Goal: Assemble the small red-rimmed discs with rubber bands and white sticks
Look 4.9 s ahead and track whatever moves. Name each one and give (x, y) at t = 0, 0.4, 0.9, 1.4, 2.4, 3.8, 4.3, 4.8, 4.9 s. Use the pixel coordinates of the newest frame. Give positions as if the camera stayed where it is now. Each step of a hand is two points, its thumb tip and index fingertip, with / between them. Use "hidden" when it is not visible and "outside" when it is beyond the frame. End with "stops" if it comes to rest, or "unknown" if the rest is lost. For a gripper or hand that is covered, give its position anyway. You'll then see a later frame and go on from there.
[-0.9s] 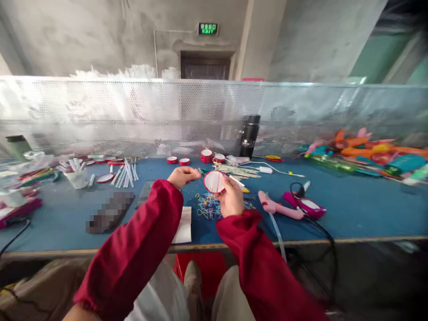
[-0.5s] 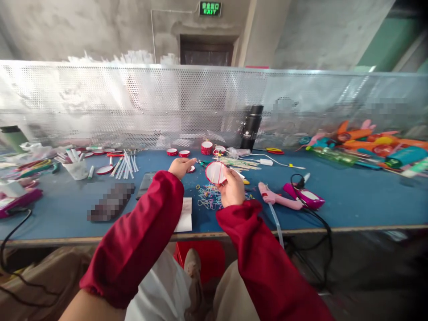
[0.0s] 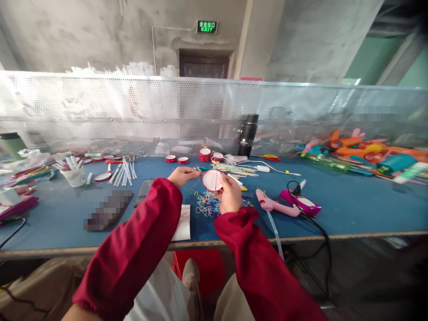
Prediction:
red-rimmed white disc with band: (212, 180) (208, 178) (200, 171) (200, 173) (203, 169) (201, 167) (198, 166) (199, 170) (200, 170)
left hand: (202, 174)/(201, 175) (202, 176)/(198, 178) (194, 170)/(190, 173) (197, 171)/(189, 175) (197, 170)/(192, 173) (197, 169)/(187, 172) (195, 168)/(187, 171) (198, 170)/(190, 172) (198, 170)/(190, 172)
right hand: (220, 174)/(218, 175) (219, 173)/(214, 174) (214, 177)/(215, 174) (208, 180)/(208, 172) (203, 178)/(202, 187) (217, 193)/(214, 202) unknown

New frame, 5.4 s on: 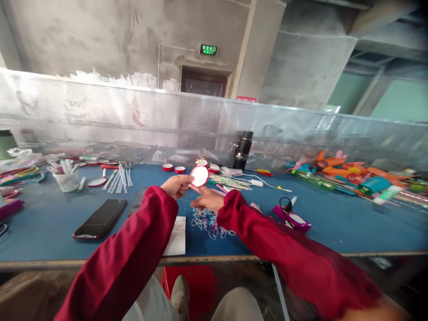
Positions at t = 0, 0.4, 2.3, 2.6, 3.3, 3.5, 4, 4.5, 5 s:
red-rimmed white disc with band: (199, 177) (194, 173) hidden hidden (204, 187) (205, 189) (206, 190) (204, 187) (218, 162)
right hand: (189, 204)/(187, 190) (208, 214)/(209, 217) (170, 217)/(159, 187) (198, 192)/(192, 177) (215, 191)/(209, 178) (214, 194)/(211, 181) (214, 196)/(212, 183) (213, 182)/(213, 186) (224, 161)/(225, 165)

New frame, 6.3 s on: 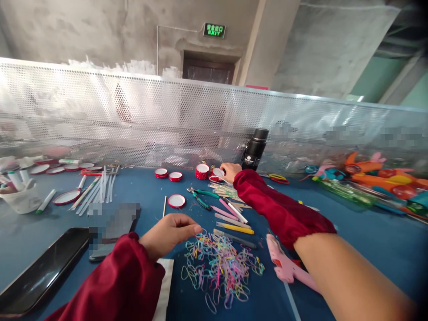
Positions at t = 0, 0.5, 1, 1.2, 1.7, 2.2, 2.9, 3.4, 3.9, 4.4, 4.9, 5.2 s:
left hand: (203, 226)/(199, 235) (204, 226)/(200, 235) (199, 223)/(197, 228) (192, 216)/(185, 219) (166, 188)/(169, 197) (164, 174)/(172, 183) (174, 210)/(178, 203) (175, 214)/(177, 213) (173, 208)/(176, 208) (197, 206)/(188, 206) (198, 212)/(191, 216) (196, 215)/(189, 219)
right hand: (220, 178)/(222, 171) (216, 175)/(220, 166) (235, 172)/(237, 158) (261, 209)/(259, 192) outside outside outside unknown

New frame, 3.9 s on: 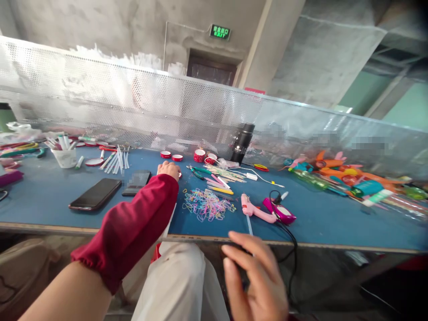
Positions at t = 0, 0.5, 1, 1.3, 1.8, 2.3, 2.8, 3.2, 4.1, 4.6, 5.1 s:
red-rimmed white disc: (179, 175) (179, 175) (179, 175) (179, 175) (179, 175) (179, 168) (191, 170) (189, 168) (187, 176) (186, 175) (191, 174)
left hand: (178, 173)/(180, 174) (197, 167)/(190, 170) (197, 172)/(191, 177) (196, 175)/(190, 178) (164, 145)/(164, 145) (174, 148)/(174, 148) (197, 166)/(197, 163) (189, 161)/(190, 161) (193, 166)/(195, 166) (192, 163)/(195, 167) (201, 178)/(203, 176)
right hand: (233, 257)/(226, 247) (225, 246)/(228, 220) (248, 223)/(243, 210) (233, 191)/(229, 189) (198, 174)/(195, 174) (185, 173)/(183, 172) (202, 170)/(202, 163) (216, 183)/(217, 181) (219, 192)/(216, 193) (216, 189)/(215, 190) (215, 187)/(210, 186)

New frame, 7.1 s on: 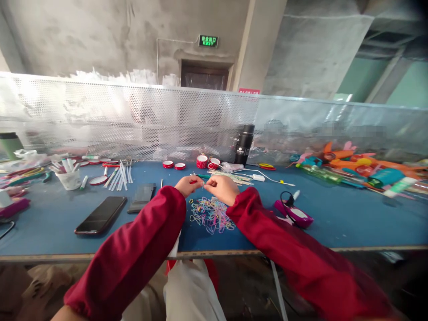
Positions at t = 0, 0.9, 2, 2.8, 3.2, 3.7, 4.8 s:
red-rimmed white disc: (193, 182) (196, 179) (196, 180) (197, 180) (201, 183) (203, 187) (194, 177)
left hand: (207, 184)/(203, 186) (205, 181)/(205, 182) (206, 181)/(205, 181) (201, 172)/(199, 172) (206, 177)/(201, 177) (206, 184)/(203, 179) (192, 170)/(194, 165)
right hand: (205, 187)/(208, 188) (204, 182)/(208, 186) (209, 187)/(201, 186) (204, 193)/(211, 167) (199, 199)/(205, 174) (199, 199)/(204, 177) (204, 187)/(202, 188)

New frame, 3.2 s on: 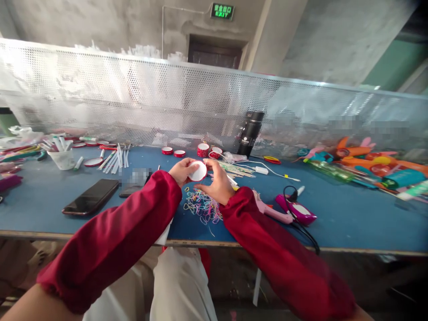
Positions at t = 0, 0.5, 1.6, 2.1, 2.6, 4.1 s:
red-rimmed white disc: (197, 171) (199, 176) (190, 165) (188, 163) (188, 163) (198, 178)
left hand: (203, 165)/(198, 165) (203, 173)/(200, 167) (189, 157)/(191, 152) (186, 155)/(189, 152) (186, 154)/(187, 151) (205, 167)/(204, 166)
right hand: (194, 188)/(203, 162) (195, 188)/(201, 165) (200, 176)/(198, 177) (197, 177)/(196, 177) (199, 174)/(196, 170) (203, 173)/(208, 175)

